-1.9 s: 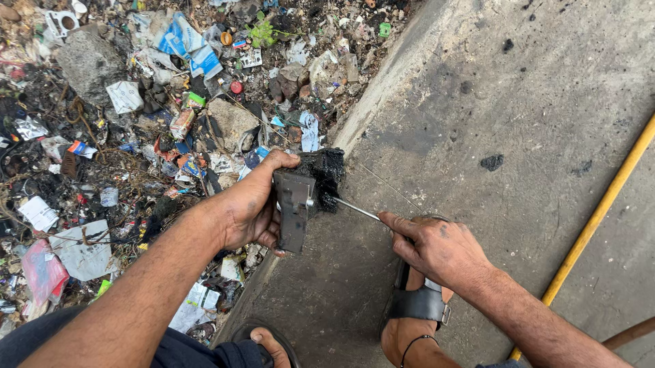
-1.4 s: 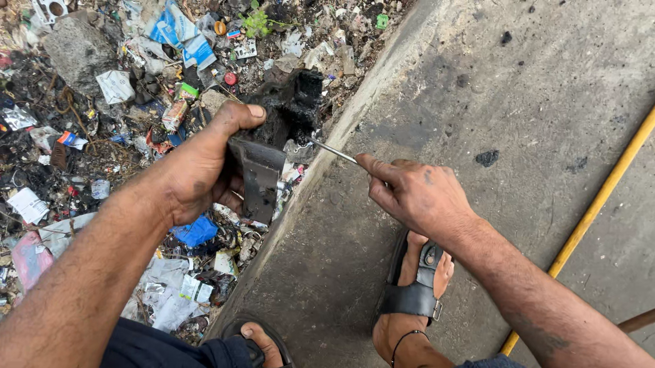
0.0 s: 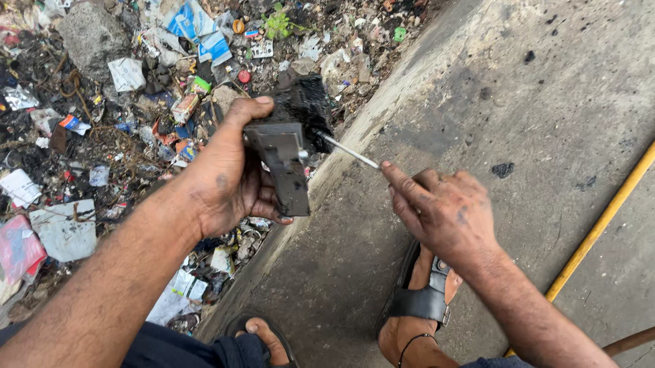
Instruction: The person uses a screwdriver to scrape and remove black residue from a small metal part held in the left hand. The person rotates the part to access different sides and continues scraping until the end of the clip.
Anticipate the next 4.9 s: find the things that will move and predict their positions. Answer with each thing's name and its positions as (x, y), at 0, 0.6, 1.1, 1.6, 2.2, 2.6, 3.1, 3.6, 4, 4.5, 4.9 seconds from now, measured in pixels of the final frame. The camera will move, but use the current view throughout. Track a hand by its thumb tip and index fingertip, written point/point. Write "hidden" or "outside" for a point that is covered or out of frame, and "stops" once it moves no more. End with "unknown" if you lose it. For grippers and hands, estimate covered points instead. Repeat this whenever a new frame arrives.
grimy black metal cover: (287, 141) (286, 149) (279, 148) (252, 114) (262, 124) (259, 121) (268, 133) (263, 151) (271, 165) (264, 171) (258, 166)
green-handled screwdriver: (364, 159) (360, 178) (358, 150) (366, 146) (374, 161) (374, 149) (374, 164) (359, 154) (357, 163) (354, 174) (348, 155)
left hand: (262, 100)/(296, 152) (263, 114)/(290, 166) (255, 109)/(287, 166) (213, 87)/(252, 121) (227, 95)/(270, 134) (228, 92)/(277, 136) (231, 103)/(277, 144) (235, 114)/(273, 163) (242, 132)/(278, 181) (235, 134)/(272, 186) (232, 133)/(273, 185)
right hand: (397, 199)/(387, 167) (391, 204)/(376, 176) (395, 175)/(378, 147) (398, 180)/(386, 150) (404, 196)/(390, 169) (402, 187)/(398, 157) (401, 199)/(399, 170) (396, 180)/(380, 156) (401, 191)/(379, 163) (392, 205)/(372, 177) (388, 179)/(368, 153)

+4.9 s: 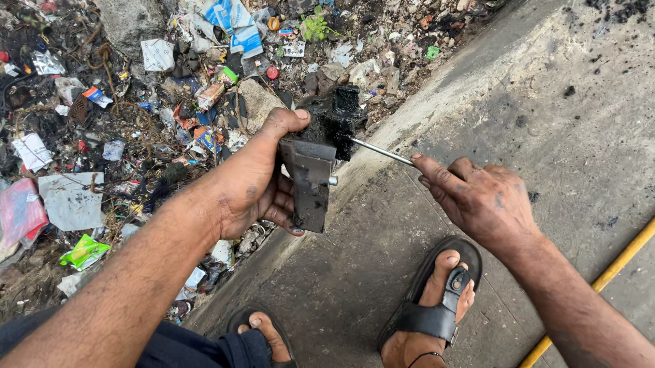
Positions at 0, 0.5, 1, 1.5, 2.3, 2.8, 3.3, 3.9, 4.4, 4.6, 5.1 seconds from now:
grimy black metal cover: (315, 151) (307, 151) (309, 154) (278, 111) (280, 130) (317, 130) (286, 108) (281, 124) (266, 133) (273, 120) (273, 89)
green-handled screwdriver: (394, 156) (391, 170) (384, 175) (421, 135) (417, 142) (445, 172) (386, 151) (357, 132) (336, 187) (336, 178) (336, 177)
left hand: (300, 115)/(324, 174) (286, 114)/(310, 168) (284, 116)/(311, 173) (239, 79)/(300, 131) (236, 91)/(291, 154) (268, 55)/(298, 150) (233, 40)/(303, 89) (265, 66)/(277, 137) (239, 114)/(242, 160) (229, 93)/(262, 149) (232, 63)/(275, 124)
right hand: (431, 187)/(416, 158) (427, 199)/(413, 168) (416, 206)/(404, 177) (452, 170)/(446, 142) (444, 185)/(445, 156) (486, 202)/(486, 165) (427, 198)/(426, 153) (431, 164)/(378, 137) (372, 213)/(349, 193) (380, 208)/(354, 186) (383, 198)/(345, 191)

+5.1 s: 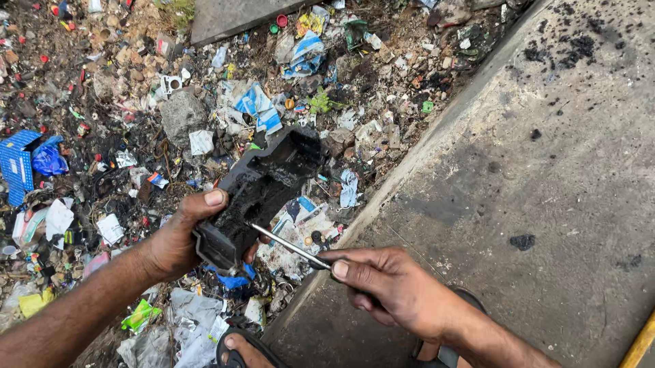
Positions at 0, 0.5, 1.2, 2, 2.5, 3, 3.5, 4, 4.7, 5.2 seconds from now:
grimy black metal cover: (254, 197) (233, 171) (251, 186) (259, 203) (253, 202) (259, 203) (258, 201) (233, 185) (240, 192) (261, 208)
green-handled screwdriver: (307, 256) (360, 225) (339, 230) (306, 228) (291, 230) (301, 226) (314, 244) (390, 211) (404, 201) (325, 212)
left hand: (219, 192)/(263, 217) (195, 162)/(249, 175) (203, 163)/(264, 190) (225, 174)/(261, 212) (227, 185)/(245, 219) (227, 177)/(258, 210) (220, 184)/(258, 211) (209, 168)/(231, 202) (206, 155)/(242, 189) (231, 174)/(253, 213)
right hand: (342, 271)/(319, 264) (392, 256)/(383, 231) (384, 263)/(365, 235) (356, 263)/(314, 230) (316, 267)/(303, 222) (339, 273)/(319, 231) (353, 255)/(333, 243) (418, 251)/(410, 218) (427, 244)/(424, 211) (364, 247)/(349, 219)

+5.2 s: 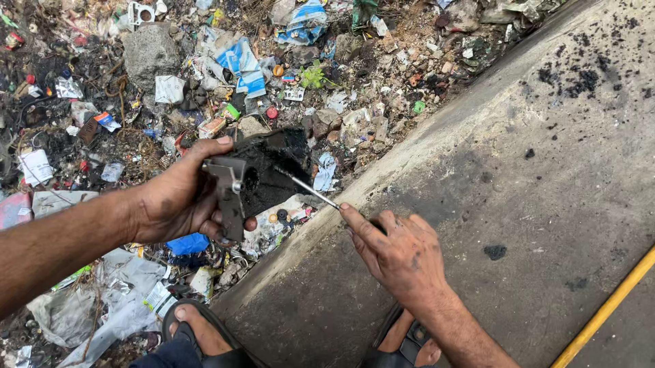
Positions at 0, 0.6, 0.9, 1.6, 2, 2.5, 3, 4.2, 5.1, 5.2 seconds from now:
grimy black metal cover: (254, 179) (262, 186) (258, 184) (262, 194) (262, 185) (263, 175) (247, 144) (254, 150) (244, 140) (244, 138)
green-handled screwdriver: (321, 196) (337, 199) (339, 202) (331, 211) (339, 208) (347, 211) (378, 208) (349, 215) (340, 197) (334, 200)
left hand: (228, 135)/(242, 183) (242, 148)/(262, 200) (241, 143)/(258, 198) (247, 152)/(252, 210) (245, 144)/(256, 200) (240, 137)/(250, 192) (208, 107)/(241, 165) (202, 129)/(269, 148) (181, 113)/(264, 143) (186, 112)/(268, 142)
right hand: (355, 239)/(346, 208) (368, 242)/(360, 211) (370, 238)/(360, 211) (357, 243)/(349, 218) (367, 245)/(360, 217) (367, 243)/(365, 218) (394, 241)/(397, 215) (359, 244)/(363, 217) (354, 242)/(354, 211) (349, 247)/(347, 215)

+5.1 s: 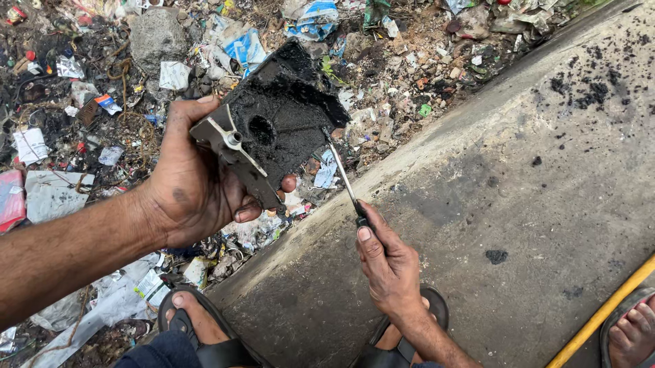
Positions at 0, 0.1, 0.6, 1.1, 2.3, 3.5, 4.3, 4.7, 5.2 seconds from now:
grimy black metal cover: (266, 125) (266, 123) (264, 118) (256, 123) (251, 115) (260, 120) (273, 127) (276, 135) (280, 133)
green-handled screwdriver: (350, 191) (344, 194) (352, 188) (312, 203) (316, 201) (341, 195) (353, 190) (329, 206) (327, 208)
left hand: (208, 93)/(284, 130) (214, 91)/(288, 129) (202, 89)/(284, 128) (195, 93)/(270, 132) (189, 82)/(271, 119) (201, 84)/(280, 117) (219, 100)/(284, 136) (225, 113)/(277, 146) (234, 113)/(284, 148)
right hand: (362, 237)/(362, 206) (357, 240)/(356, 210) (363, 236)/(364, 206) (334, 253)/(329, 222) (344, 250)/(336, 222) (359, 239)/(353, 211) (367, 234)/(364, 211) (352, 246)/(344, 220) (352, 248)/(339, 223)

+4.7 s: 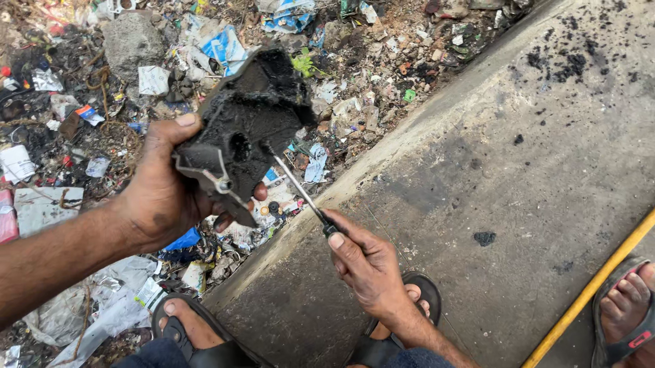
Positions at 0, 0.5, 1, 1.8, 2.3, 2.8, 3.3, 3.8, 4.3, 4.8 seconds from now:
grimy black metal cover: (244, 133) (247, 131) (253, 145) (249, 142) (250, 144) (219, 136) (205, 137) (230, 145) (245, 170) (235, 170)
green-handled screwdriver: (309, 200) (308, 203) (330, 188) (330, 191) (319, 189) (362, 184) (399, 187) (403, 192) (365, 199) (362, 209)
left hand: (185, 115)/(248, 144) (194, 114)/(255, 146) (208, 136)/(254, 153) (200, 117)/(264, 152) (198, 119)/(270, 155) (170, 115)/(235, 144) (158, 114)/(212, 145) (189, 115)/(226, 160) (212, 155)/(227, 201) (200, 149)/(239, 181)
right hand: (335, 239)/(326, 213) (335, 240)/(322, 216) (348, 222)/(341, 199) (348, 224)/(339, 200) (337, 222)/(327, 199) (385, 229)/(381, 201) (412, 223)/(423, 196) (408, 228)/(415, 209) (381, 234)/(387, 205) (380, 240)/(383, 214)

